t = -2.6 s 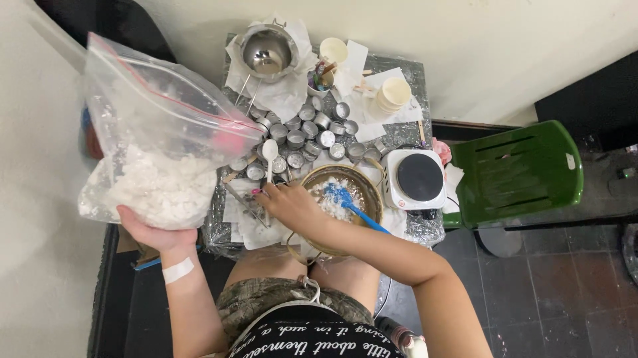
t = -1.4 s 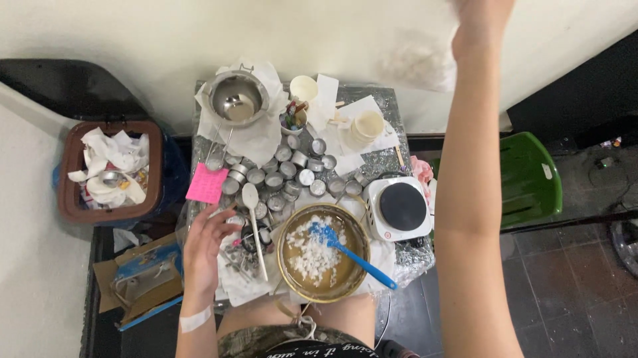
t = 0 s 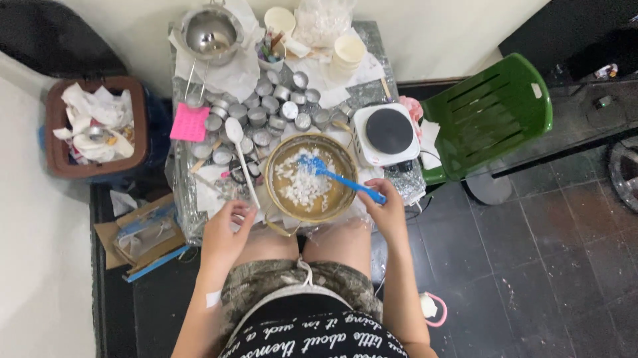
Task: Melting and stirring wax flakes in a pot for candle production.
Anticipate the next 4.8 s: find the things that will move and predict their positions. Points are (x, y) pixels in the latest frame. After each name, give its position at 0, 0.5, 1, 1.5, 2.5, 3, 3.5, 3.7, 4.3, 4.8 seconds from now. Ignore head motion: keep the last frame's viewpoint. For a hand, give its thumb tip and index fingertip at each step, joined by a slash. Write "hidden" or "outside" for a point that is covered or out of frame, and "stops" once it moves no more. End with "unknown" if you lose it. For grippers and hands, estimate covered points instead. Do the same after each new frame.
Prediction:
blue silicone spatula: (341, 179) (350, 196) (351, 211) (338, 220) (340, 194) (350, 209) (339, 218) (334, 200) (313, 194) (336, 186)
left hand: (256, 214)/(244, 205) (263, 212)/(251, 201) (271, 216)/(263, 221) (271, 216)/(263, 221) (267, 214)/(262, 220) (261, 211)/(258, 217) (263, 210)/(258, 217) (264, 211)/(259, 217) (262, 210)/(260, 216) (262, 210)/(263, 214)
right hand: (356, 199)/(366, 183) (366, 194)/(361, 196) (360, 209)/(364, 213) (347, 220)/(352, 222) (348, 201)/(351, 198) (359, 208)/(362, 210) (352, 212)/(352, 217) (346, 201)/(349, 202) (324, 192)/(327, 192) (352, 177)/(350, 184)

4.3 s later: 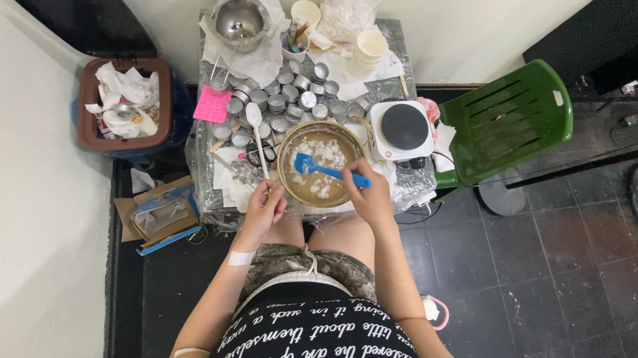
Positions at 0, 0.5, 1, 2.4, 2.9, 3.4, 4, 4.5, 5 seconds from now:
blue silicone spatula: (333, 173) (357, 167) (367, 184) (350, 190) (346, 188) (352, 189) (341, 199) (322, 201) (334, 163)
left hand: (281, 187)/(278, 193) (281, 187)/(281, 191) (279, 186)/(279, 190) (282, 192)/(283, 190) (282, 191)/(285, 190) (283, 190)/(283, 195) (285, 196)/(282, 198) (293, 208)/(289, 207) (298, 212)/(293, 210)
right hand: (345, 172)/(348, 173) (374, 160)/(371, 167) (387, 172)/(384, 181) (361, 194)/(368, 199) (358, 194)/(366, 198) (361, 194)/(368, 200) (357, 198)/(365, 209) (333, 207)/(340, 208) (345, 163)/(344, 166)

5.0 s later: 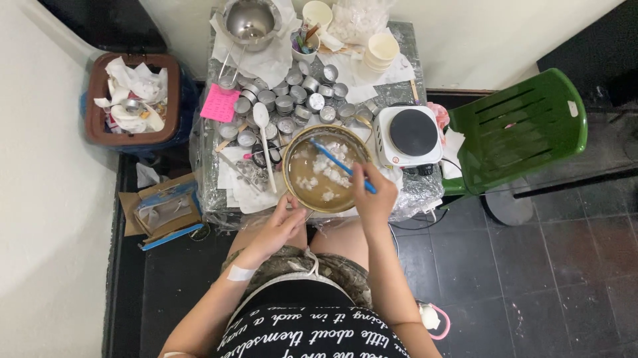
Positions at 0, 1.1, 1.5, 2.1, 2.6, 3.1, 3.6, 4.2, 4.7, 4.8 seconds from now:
blue silicone spatula: (342, 165) (365, 152) (340, 154) (364, 139) (338, 117) (302, 144) (364, 177) (357, 185) (365, 201) (359, 211)
left hand: (304, 212)/(298, 210) (304, 209)/(299, 207) (302, 208)/(297, 206) (283, 199)/(274, 188) (287, 198)/(282, 183) (289, 196)/(282, 181) (283, 202)/(277, 198) (293, 209)/(298, 217) stops
right hand: (354, 165)/(353, 168) (380, 153)/(383, 153) (352, 159)/(356, 156) (371, 129)/(376, 127) (337, 103)/(348, 101) (306, 139)/(308, 135) (370, 181)/(368, 178) (353, 194)/(358, 194) (365, 199)/(367, 205) (371, 200)/(365, 210)

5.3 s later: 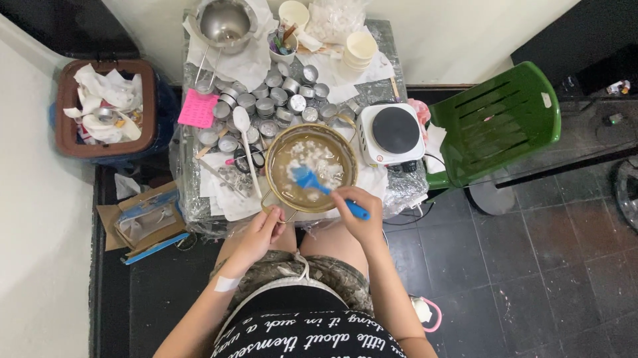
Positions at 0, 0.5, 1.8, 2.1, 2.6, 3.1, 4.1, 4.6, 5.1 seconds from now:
blue silicone spatula: (330, 193) (344, 182) (344, 185) (320, 193) (331, 182) (355, 199) (329, 189) (325, 186) (337, 181)
right hand: (336, 197)/(336, 202) (345, 189)/(346, 189) (343, 186)/(347, 188) (324, 199)/(329, 201) (330, 188)/(333, 188) (362, 192)/(357, 203) (333, 187)/(330, 191) (325, 188)/(328, 191) (336, 181)/(336, 181)

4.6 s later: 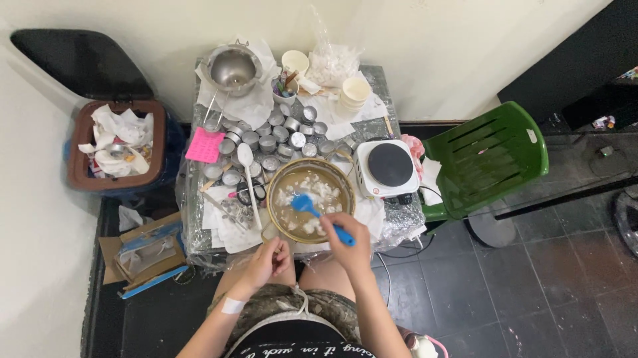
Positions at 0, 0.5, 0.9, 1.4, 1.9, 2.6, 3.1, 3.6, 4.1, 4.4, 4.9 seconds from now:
blue silicone spatula: (322, 219) (334, 214) (330, 213) (336, 223) (342, 227) (344, 219) (335, 227) (344, 213) (308, 175) (308, 166) (297, 172)
right hand: (322, 221)/(325, 224) (333, 214)/(332, 214) (329, 213)/(330, 215) (342, 208)/(338, 218) (356, 209)/(346, 223) (345, 211)/(346, 222) (344, 210)/(340, 223) (357, 192)/(350, 213) (306, 154)/(308, 175) (307, 138)/(308, 162) (291, 144)/(294, 163)

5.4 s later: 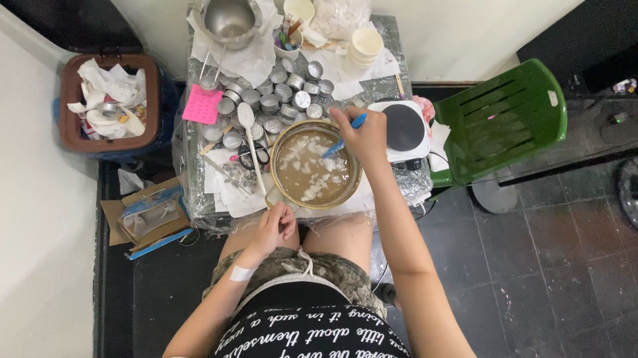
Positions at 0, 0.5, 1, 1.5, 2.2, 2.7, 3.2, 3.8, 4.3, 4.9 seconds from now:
blue silicone spatula: (343, 138) (344, 131) (349, 139) (351, 142) (354, 151) (355, 155) (351, 153) (343, 157) (332, 159) (366, 151)
right hand: (333, 108)/(348, 123) (334, 103)/(338, 113) (342, 111)/(357, 127) (352, 107)/(355, 116) (363, 115)/(360, 134) (369, 118)/(360, 140) (353, 120)/(358, 137) (342, 133)/(348, 141) (333, 136)/(338, 142) (367, 126)/(370, 138)

